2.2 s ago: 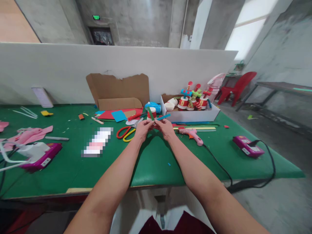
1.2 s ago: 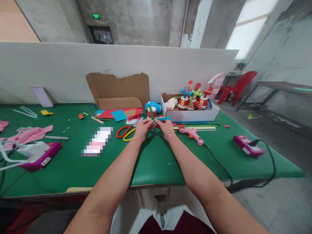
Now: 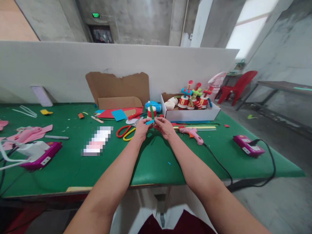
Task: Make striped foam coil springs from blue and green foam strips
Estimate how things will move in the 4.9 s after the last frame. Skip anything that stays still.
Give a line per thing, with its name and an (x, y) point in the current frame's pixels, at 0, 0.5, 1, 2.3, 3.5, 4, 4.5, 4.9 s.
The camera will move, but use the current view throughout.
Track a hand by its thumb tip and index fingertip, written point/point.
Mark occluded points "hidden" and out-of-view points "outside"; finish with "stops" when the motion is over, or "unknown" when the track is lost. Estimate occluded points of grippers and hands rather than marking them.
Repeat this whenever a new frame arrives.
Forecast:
left hand: (156, 121)/(153, 121) (156, 121)/(154, 120) (156, 119)/(155, 121) (156, 120)/(152, 121) (151, 115)/(151, 120) (155, 118)/(152, 121) stops

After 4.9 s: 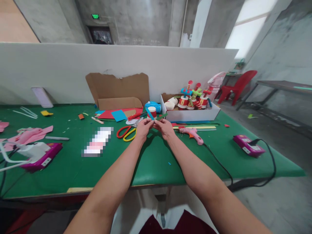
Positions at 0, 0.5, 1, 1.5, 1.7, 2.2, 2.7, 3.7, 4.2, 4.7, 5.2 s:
left hand: (156, 120)/(153, 122) (155, 119)/(153, 122) (156, 119)/(152, 122) (156, 120)/(154, 122) (157, 121)/(154, 122) (157, 121)/(154, 122) (156, 120)/(153, 120) (155, 119)/(152, 121) (150, 117)/(148, 121) (155, 119)/(152, 122) (155, 119)/(153, 120)

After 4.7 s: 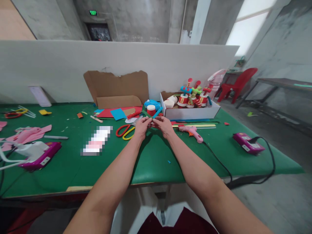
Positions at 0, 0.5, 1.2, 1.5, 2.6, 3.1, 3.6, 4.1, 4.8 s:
left hand: (154, 117)/(151, 120) (154, 118)/(152, 118) (157, 122)/(157, 123) (157, 123)/(157, 125) (154, 117)/(151, 119) stops
right hand: (152, 119)/(155, 118) (151, 119)/(153, 119) (155, 120)/(156, 122) (159, 117)/(159, 119) (153, 117)/(153, 118) (157, 113)/(160, 121) (164, 110)/(163, 113) (156, 119)/(157, 120) (154, 119)/(156, 120)

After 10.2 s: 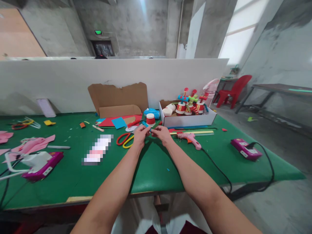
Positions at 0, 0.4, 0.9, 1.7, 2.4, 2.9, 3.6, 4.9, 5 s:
right hand: (149, 129)/(153, 130) (150, 127)/(155, 128) (150, 127)/(154, 129) (153, 125)/(156, 126) (155, 128)/(157, 126) (152, 126)/(154, 126) stops

